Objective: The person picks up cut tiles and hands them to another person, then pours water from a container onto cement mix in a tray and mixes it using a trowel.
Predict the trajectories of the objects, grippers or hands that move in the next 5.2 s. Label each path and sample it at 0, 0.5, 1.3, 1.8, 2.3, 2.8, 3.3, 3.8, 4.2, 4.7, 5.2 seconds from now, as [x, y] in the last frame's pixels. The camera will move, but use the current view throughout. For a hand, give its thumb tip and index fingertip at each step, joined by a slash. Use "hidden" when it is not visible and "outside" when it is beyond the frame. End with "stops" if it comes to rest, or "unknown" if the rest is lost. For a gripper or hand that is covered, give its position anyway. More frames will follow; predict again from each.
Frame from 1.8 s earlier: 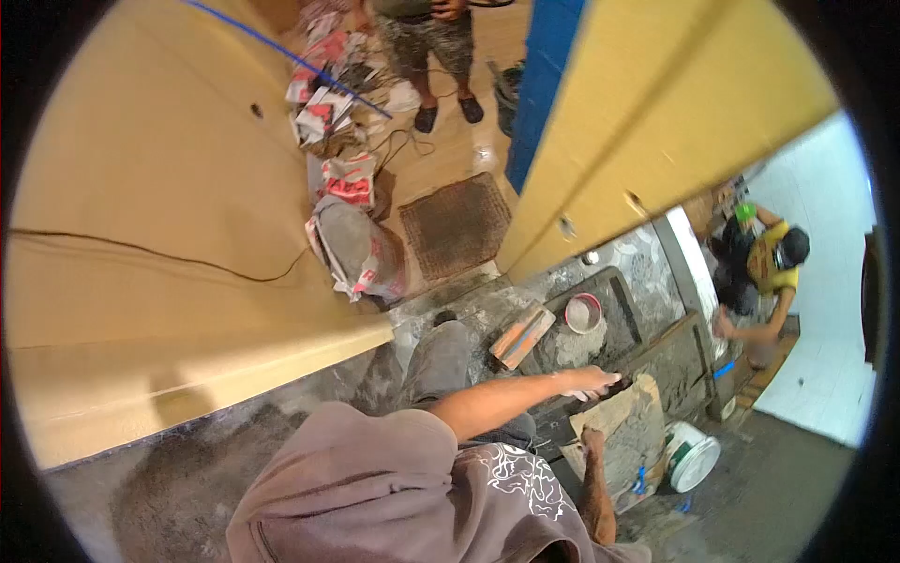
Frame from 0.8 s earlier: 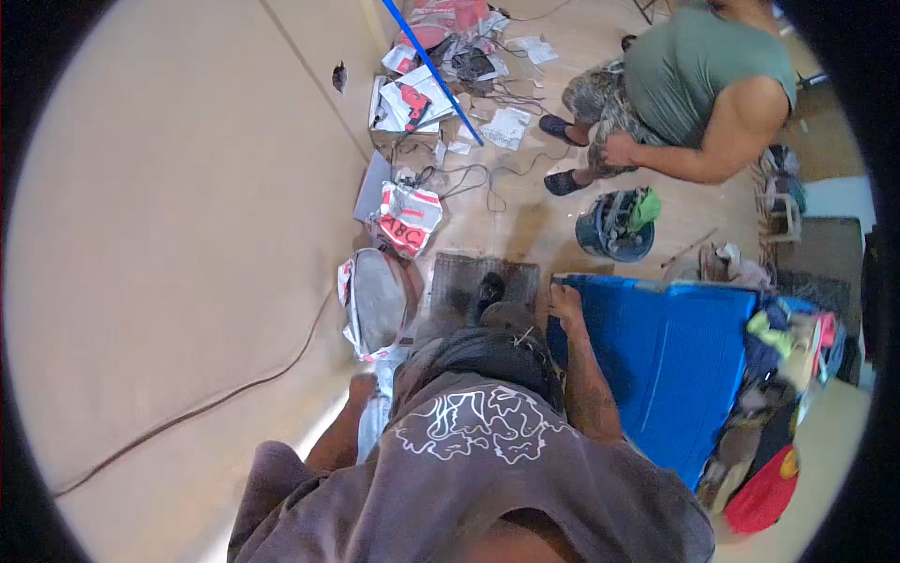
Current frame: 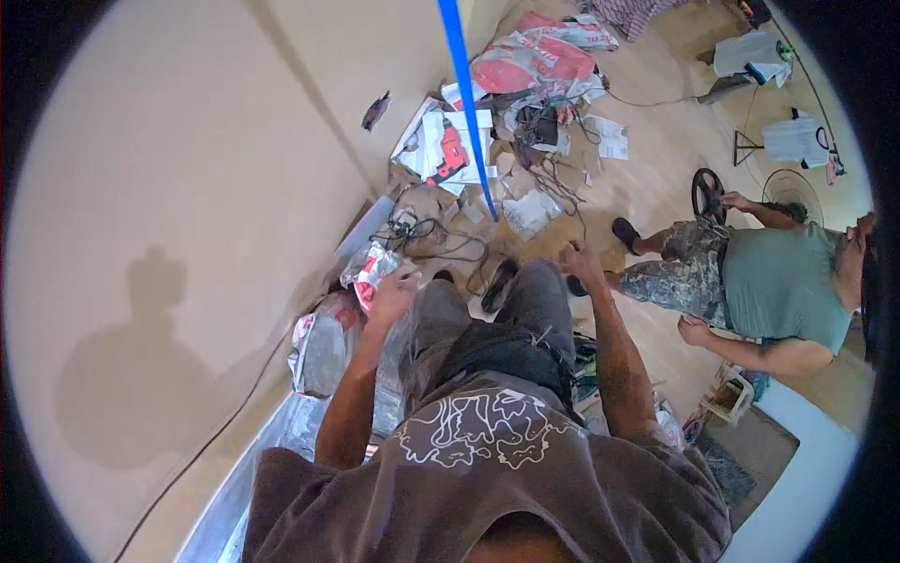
red power drill: [450, 152] [450, 152] [451, 168] [532, 189] [525, 180] stops
stack of white cut tiles: [451, 148] [451, 148] [451, 148] [451, 148] [451, 148] [451, 148] [449, 164] [454, 164] [462, 162] [468, 164] [475, 160]
left hand: [417, 278]/[415, 274] [509, 144]/[492, 145] [471, 151]/[455, 152] [547, 162]/[529, 156] [533, 154]/[513, 154] [524, 152]/[513, 152] [416, 164]/[409, 164] [428, 172]/[420, 164] [446, 171]/[439, 196] [462, 177]/[454, 196] [460, 171]/[470, 180]
right hand: [558, 254]/[563, 244] [522, 161]/[524, 166] [510, 198]/[512, 198] [532, 242]/[531, 243] [531, 233]/[531, 235] [526, 206]/[529, 207] [476, 160]/[481, 171] [475, 157]/[487, 167] [483, 149]/[483, 146] [484, 147]/[482, 146] [483, 137]/[482, 138]

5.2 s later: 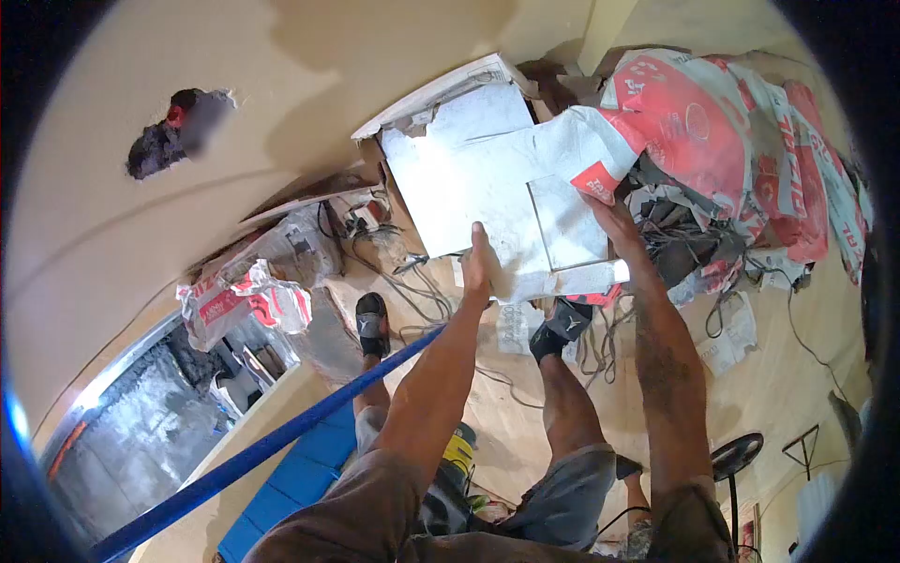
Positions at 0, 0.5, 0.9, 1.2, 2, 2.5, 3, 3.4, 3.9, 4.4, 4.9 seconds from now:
stack of white cut tiles: [532, 218] [539, 260] [568, 486] outside [160, 560] [127, 462] [138, 442] [152, 433] [177, 423] [193, 421] [202, 426]
left hand: [474, 227]/[494, 242] [473, 270]/[463, 293] [434, 497]/[435, 454] outside [156, 539]/[173, 523] [146, 467]/[159, 462] [159, 458]/[167, 452] [169, 453]/[177, 444] [192, 436]/[195, 423] [207, 433]/[216, 421] [212, 438]/[220, 424]
right hand: [581, 193]/[586, 186] [612, 223]/[615, 221] [672, 464]/[665, 439] outside outside [109, 445]/[116, 431] [125, 424]/[132, 416] [140, 416]/[146, 409] [167, 419]/[173, 411] [183, 421]/[188, 411] [195, 429]/[203, 421]

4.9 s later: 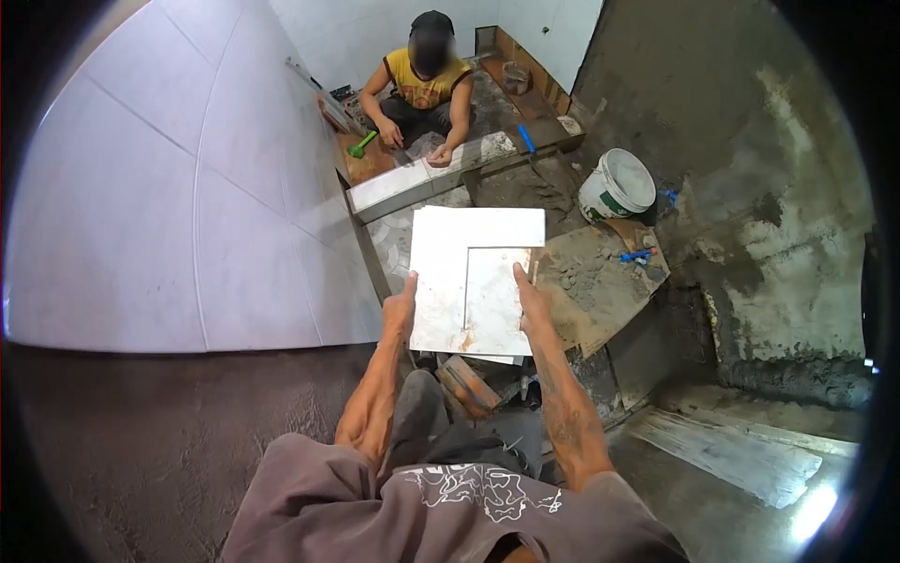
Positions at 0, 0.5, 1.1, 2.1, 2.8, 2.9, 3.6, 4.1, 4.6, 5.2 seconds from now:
stack of white cut tiles: [475, 281] [450, 241] [425, 198] [394, 124] [441, 97] [441, 97] [441, 97] [441, 97] [441, 97] hidden
left hand: [411, 275]/[419, 298] [395, 249]/[398, 279] [372, 208]/[379, 238] [350, 135]/[356, 152] [412, 250]/[417, 259] [420, 278]/[425, 287] [438, 385]/[436, 390] [467, 383]/[471, 393] [464, 411]/[468, 418] [442, 358]/[428, 366]
right hand: [516, 265]/[515, 277] [485, 218]/[491, 238] [457, 168]/[468, 194] [455, 117]/[473, 132] [607, 465]/[605, 476] [608, 470]/[618, 463] [667, 425]/[655, 432] [668, 423]/[660, 433] [629, 371]/[628, 380] [532, 378]/[542, 384]

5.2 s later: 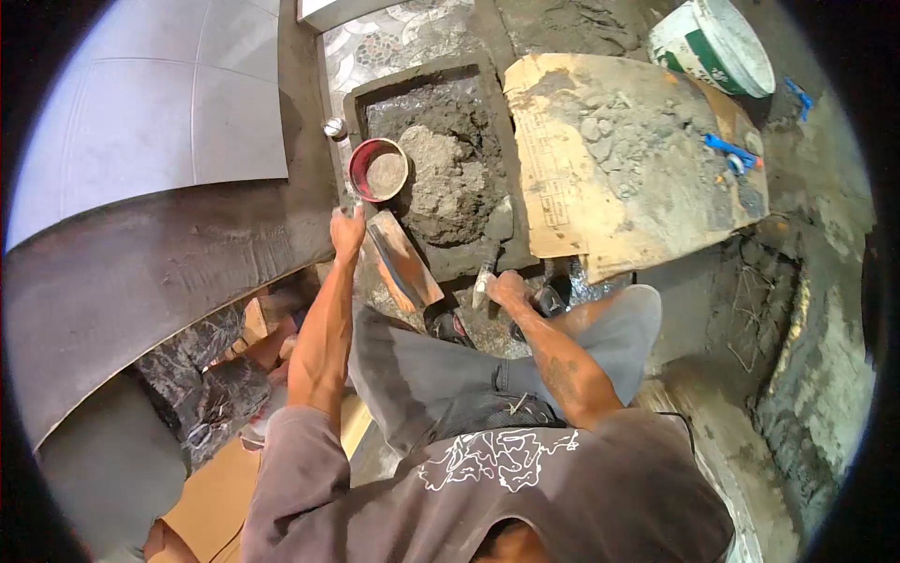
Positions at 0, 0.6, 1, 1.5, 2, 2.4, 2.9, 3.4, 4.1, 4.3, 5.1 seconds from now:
small pink plastic container: [378, 170] [376, 161] [389, 167] [396, 174] [401, 180] [394, 181] [392, 181] [402, 193] [405, 168] [408, 169] [402, 157]
cement-covered pointed trowel: [491, 258] [491, 248] [465, 238] [437, 231] [447, 224] [444, 213] [446, 224] [452, 218] [452, 181] [446, 170] [456, 191]
left hand: [359, 207]/[343, 212] [350, 173]/[350, 168] [364, 184]/[368, 185] [375, 195]/[377, 190] [377, 194]/[382, 182] [369, 197]/[372, 178] [369, 183]/[370, 162] [366, 187]/[375, 167] [390, 163]/[379, 137] stops
right hand: [488, 274]/[504, 285] [481, 257]/[494, 266] [458, 265]/[470, 264] [440, 267]/[446, 253] [452, 261]/[462, 255] [455, 249]/[462, 241] [454, 262]/[465, 254] [461, 253]/[472, 243] [478, 213]/[478, 204] [472, 199]/[473, 192] [468, 230]/[474, 218]

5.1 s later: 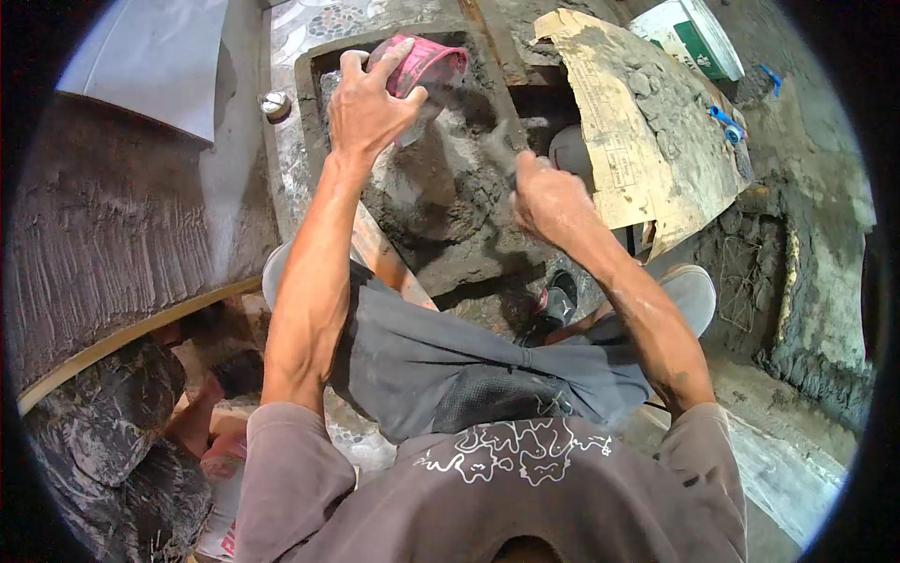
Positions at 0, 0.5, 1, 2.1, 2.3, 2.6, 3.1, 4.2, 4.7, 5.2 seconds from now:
small pink plastic container: [419, 84] [415, 91] [430, 95] [413, 98] [423, 101] [434, 109] [445, 110] [426, 113] stops
cement-covered pointed trowel: [499, 138] [506, 149] [479, 168] [489, 186] [474, 202] [489, 137] [489, 125] [470, 166] [477, 134] [459, 161]
left hand: [414, 88]/[407, 44] [415, 92]/[407, 48] [412, 95]/[411, 51] [407, 78]/[386, 48] [422, 85]/[399, 53] [437, 100]/[425, 62] [443, 90]/[426, 59] [406, 73]/[393, 63] stops
right hand: [525, 190]/[534, 173] [541, 195]/[543, 179] [501, 214]/[519, 199] [515, 233]/[518, 209] [512, 257]/[513, 234] [513, 188]/[517, 171] [506, 177]/[518, 149] [495, 209]/[505, 196] [506, 179]/[511, 162] [503, 212]/[502, 191]

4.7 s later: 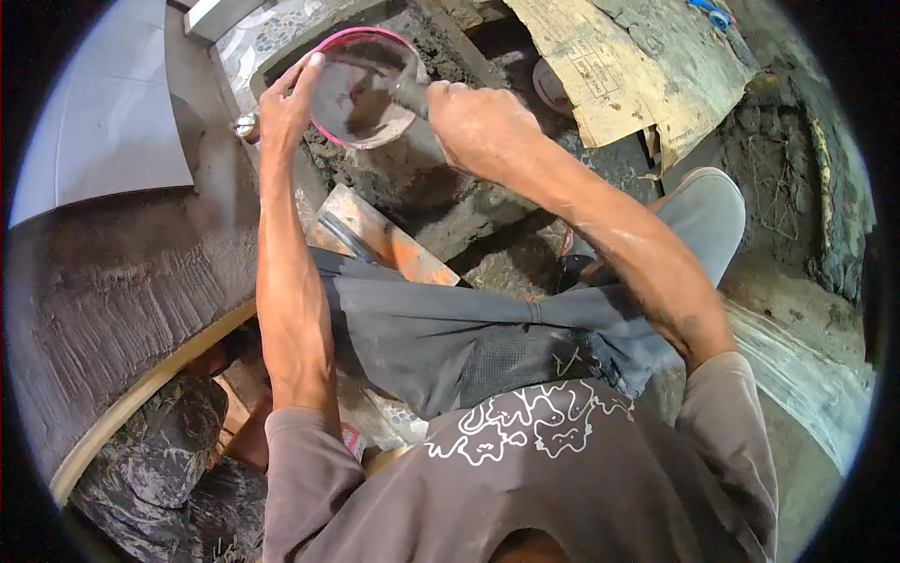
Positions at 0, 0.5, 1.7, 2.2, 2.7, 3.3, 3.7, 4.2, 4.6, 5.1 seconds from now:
small pink plastic container: [364, 87] [359, 89] [400, 105] [407, 114] [382, 78] [373, 58] [381, 51] [401, 57] [396, 67] [378, 74]
cement-covered pointed trowel: [406, 89] [398, 121] [451, 70] [476, 75] [501, 73] [453, 87] [468, 90] [441, 125] [435, 123] [466, 99]
left hand: [317, 59]/[313, 57] [315, 62]/[309, 54] [391, 131]/[437, 110] [394, 145]/[438, 123] [362, 103]/[336, 53] [372, 74]/[340, 31] [370, 76]/[344, 27] [384, 66]/[367, 29] [374, 74]/[360, 39] [371, 61]/[344, 39]
right hand: [455, 122]/[455, 103] [462, 158]/[456, 136] [483, 101]/[500, 78] [514, 110]/[515, 84] [523, 119]/[539, 100] [483, 131]/[494, 106] [483, 137]/[507, 116] [466, 161]/[484, 138] [449, 152]/[472, 167] [510, 139]/[505, 109]

